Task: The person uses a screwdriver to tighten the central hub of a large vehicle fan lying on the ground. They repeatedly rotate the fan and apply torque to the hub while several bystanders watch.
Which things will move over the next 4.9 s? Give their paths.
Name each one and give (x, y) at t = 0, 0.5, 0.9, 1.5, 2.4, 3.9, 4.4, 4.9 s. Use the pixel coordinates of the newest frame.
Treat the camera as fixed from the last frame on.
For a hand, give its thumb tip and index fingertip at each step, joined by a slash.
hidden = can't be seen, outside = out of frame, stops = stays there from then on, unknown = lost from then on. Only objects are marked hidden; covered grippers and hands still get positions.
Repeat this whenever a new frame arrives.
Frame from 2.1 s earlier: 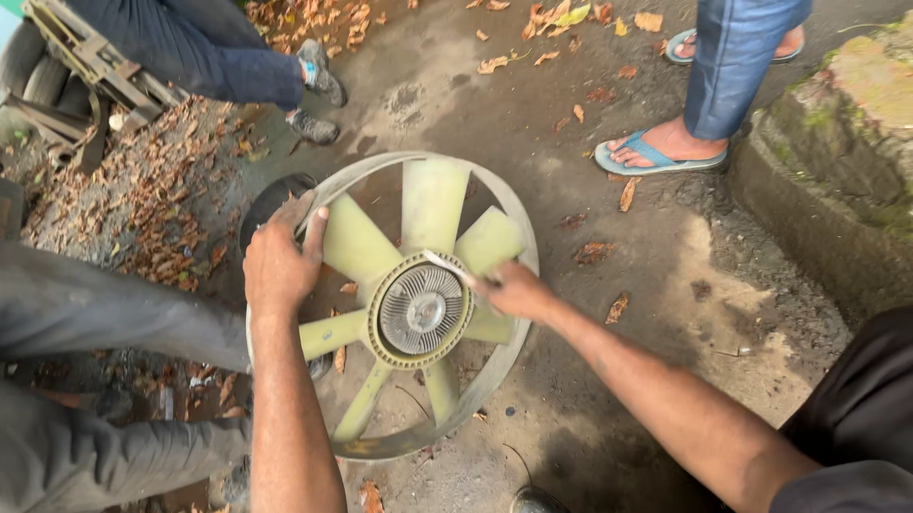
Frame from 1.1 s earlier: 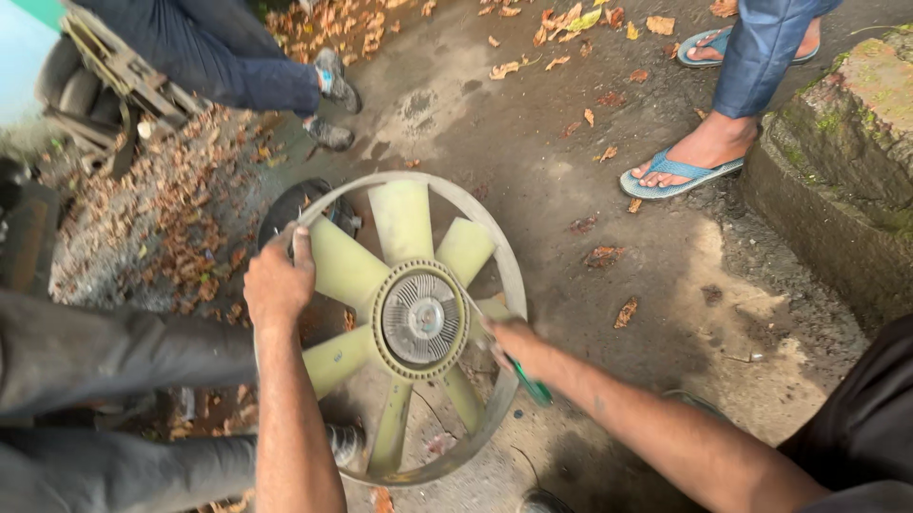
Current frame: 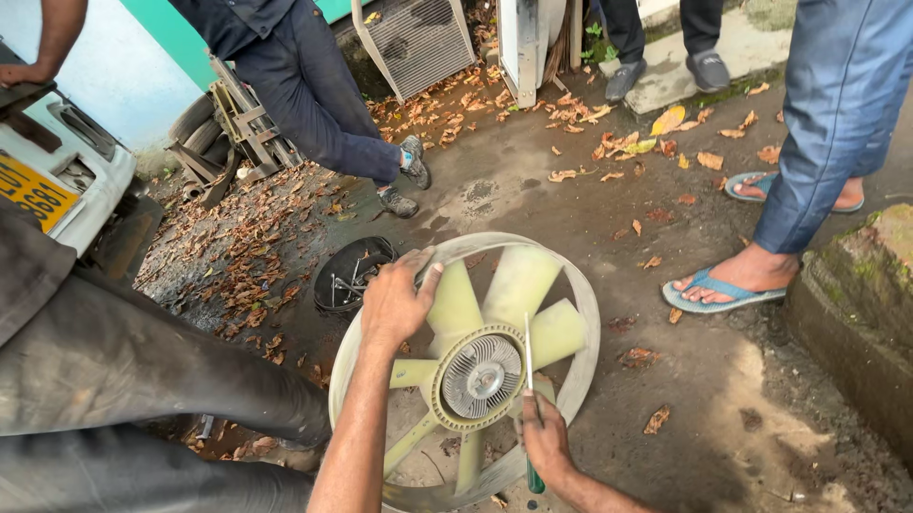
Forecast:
pale yellow vehicle fan: (476, 375) (471, 371) (474, 378) (503, 346) (500, 349) (475, 363) (460, 370) (450, 376)
green-handled screwdriver: (531, 403) (514, 401) (540, 396) (540, 430) (527, 463) (563, 412) (561, 405) (568, 396)
left hand: (438, 269)/(428, 252) (456, 270)/(438, 244) (447, 271)/(422, 256) (428, 263)/(404, 255) stops
right hand: (527, 404)/(521, 397) (510, 381)/(498, 402) (544, 383)/(528, 385) (536, 426)/(516, 441) (527, 448)/(517, 472) (533, 394)/(531, 388) (516, 388)/(520, 378) (518, 381)/(523, 374)

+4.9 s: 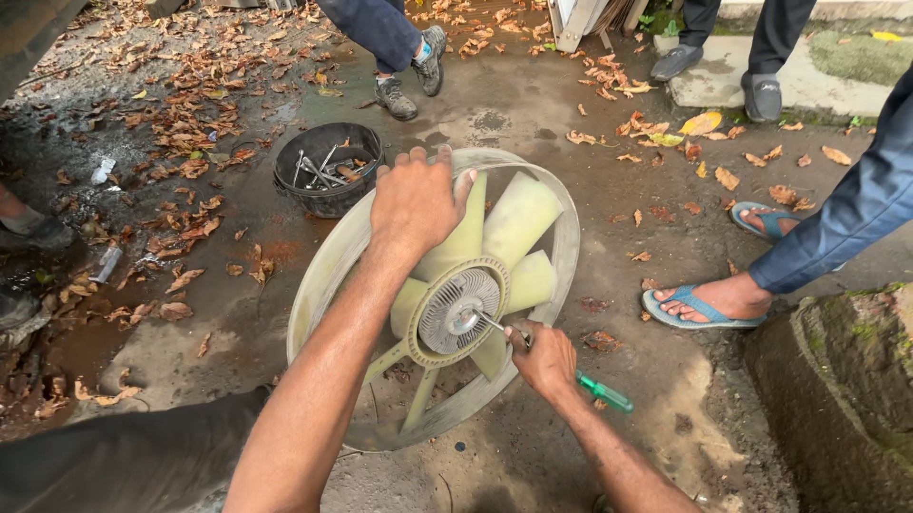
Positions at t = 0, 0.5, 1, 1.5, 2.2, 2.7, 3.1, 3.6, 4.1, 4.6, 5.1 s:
pale yellow vehicle fan: (454, 306) (442, 308) (436, 313) (438, 311) (456, 306) (465, 302) (470, 298) (478, 296) stops
green-handled screwdriver: (552, 361) (560, 319) (560, 326) (505, 363) (518, 364) (503, 377) (500, 409) (498, 414) (509, 406) (509, 396) (505, 380)
left hand: (472, 177)/(441, 155) (473, 177)/(442, 167) (470, 179)/(439, 162) (471, 179)/(440, 162) (473, 178)/(444, 154) (477, 180)/(452, 150) stops
right hand: (506, 331)/(511, 325) (524, 327)/(509, 308) (511, 317)/(510, 304) (490, 346)/(491, 332) (503, 358)/(494, 339) (499, 371)/(483, 349) (473, 365)/(466, 349) (482, 371)/(475, 350) (485, 369)/(481, 345) (488, 364)/(479, 340) (498, 367)/(489, 344)

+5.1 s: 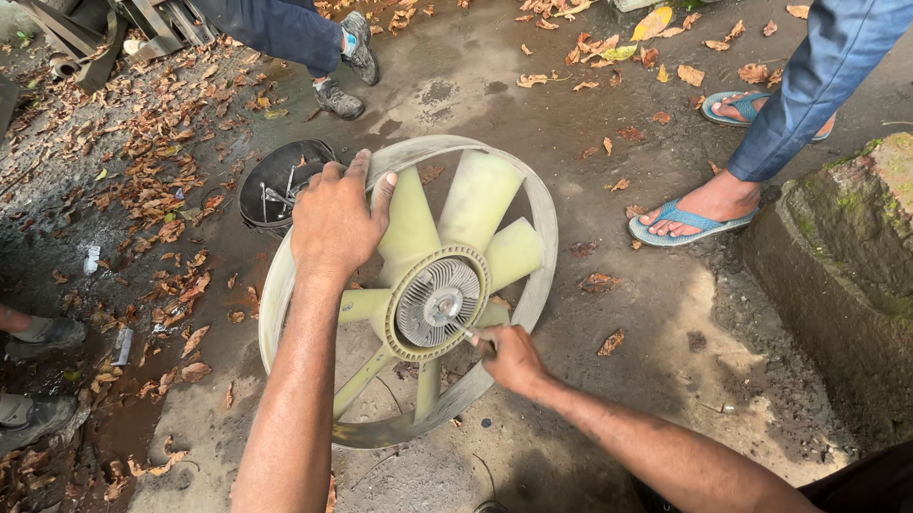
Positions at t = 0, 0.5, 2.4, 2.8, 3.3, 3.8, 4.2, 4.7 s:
pale yellow vehicle fan: (432, 298) (431, 299) (428, 333) (417, 321) (414, 322) (416, 321) (427, 309) (458, 298)
green-handled screwdriver: (499, 359) (538, 337) hidden (538, 349) (546, 333) (548, 332) (542, 319) (560, 315)
left hand: (389, 180)/(360, 151) (394, 179)/(363, 152) (420, 200)/(389, 211) (406, 192)/(374, 170) (400, 190)/(368, 168) (401, 190)/(367, 171) (399, 185)/(367, 164) (412, 180)/(382, 151)
right hand: (489, 349)/(476, 329) (497, 319)/(489, 309) (477, 343)/(484, 331) (491, 334)/(496, 327) (495, 321)/(495, 310) (498, 319)/(494, 311) (495, 323)/(481, 311) (515, 311)/(508, 289)

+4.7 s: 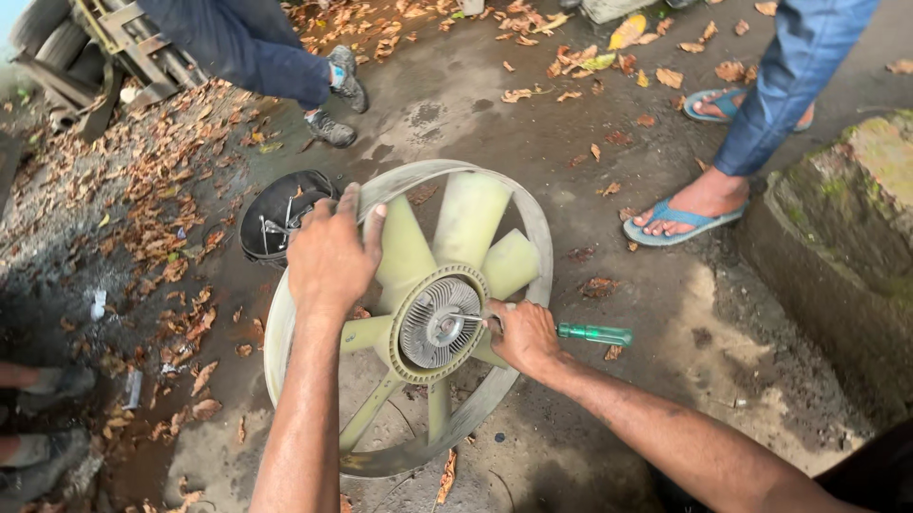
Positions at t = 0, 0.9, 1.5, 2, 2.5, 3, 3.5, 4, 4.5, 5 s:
pale yellow vehicle fan: (434, 319) (443, 315) (445, 291) (429, 310) (426, 317) (430, 318) (426, 315) (424, 319) (418, 324) (427, 320)
green-handled screwdriver: (539, 326) (540, 320) (541, 293) (520, 312) (522, 322) (530, 318) (523, 316) (529, 311) (535, 308) (528, 315)
left hand: (380, 212)/(352, 186) (383, 209)/(354, 184) (384, 191)/(353, 163) (385, 208)/(357, 180) (386, 208)/(357, 182) (383, 207)/(356, 179) (386, 206)/(356, 178) (388, 202)/(358, 179) (386, 205)/(355, 178) (378, 206)/(347, 183)
right hand: (496, 326)/(488, 305) (500, 331)/(483, 311) (492, 313)/(481, 300) (480, 323)/(476, 313) (477, 327)/(476, 314) (483, 319)/(486, 299) stops

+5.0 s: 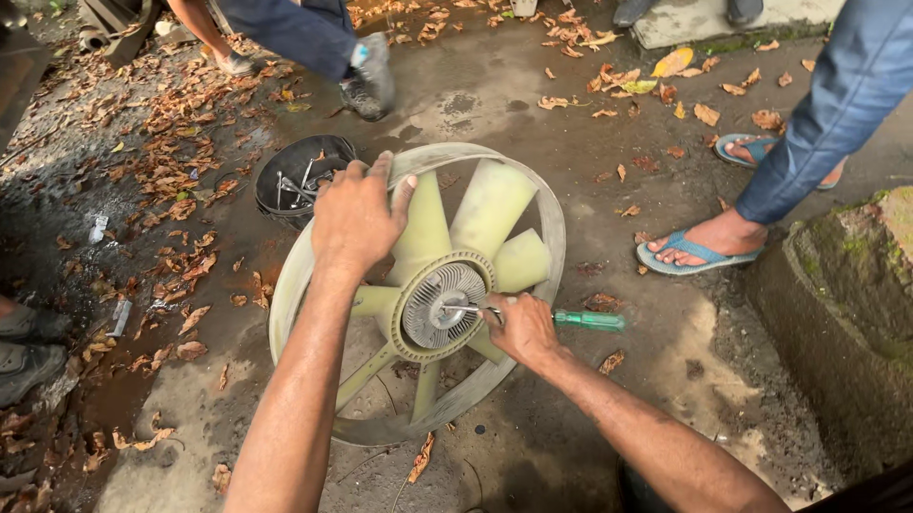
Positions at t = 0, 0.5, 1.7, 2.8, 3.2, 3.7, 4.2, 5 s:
green-handled screwdriver: (534, 315) (539, 315) (546, 318) (539, 269) (525, 253) (517, 260) (518, 265) (559, 283)
left hand: (413, 182)/(385, 154) (414, 181)/(386, 152) (417, 183)/(389, 155) (430, 176)/(402, 148) (434, 173)/(405, 148) (439, 183)/(412, 156) (436, 183)/(410, 156) (426, 179)/(401, 151)
right hand: (488, 312)/(486, 304) (491, 311)/(486, 300) (500, 312)/(494, 298) (505, 294)/(493, 286) (499, 289)/(490, 283) (495, 291)/(489, 287) (498, 294)/(494, 294) (517, 293)/(515, 287)

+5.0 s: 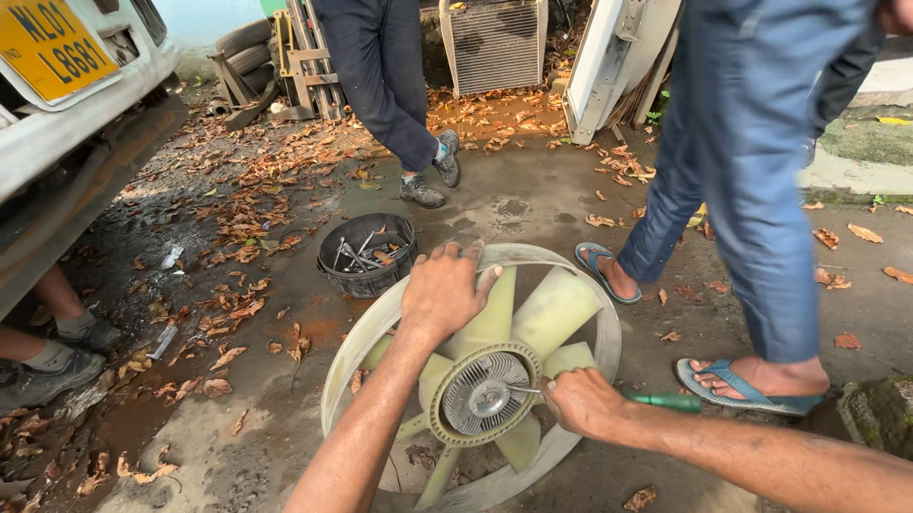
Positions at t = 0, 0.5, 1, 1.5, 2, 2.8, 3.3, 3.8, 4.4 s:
green-handled screwdriver: (602, 396) (597, 434) (605, 438) (601, 460) outside outside outside outside hidden
right hand: (556, 397)/(554, 389) (549, 412)/(552, 410) (548, 410)/(565, 420) (542, 416)/(570, 446) (533, 493)/(555, 508) (546, 434)/(505, 398) (546, 431)/(506, 397) (514, 470)/(498, 417) (477, 441)/(491, 393)

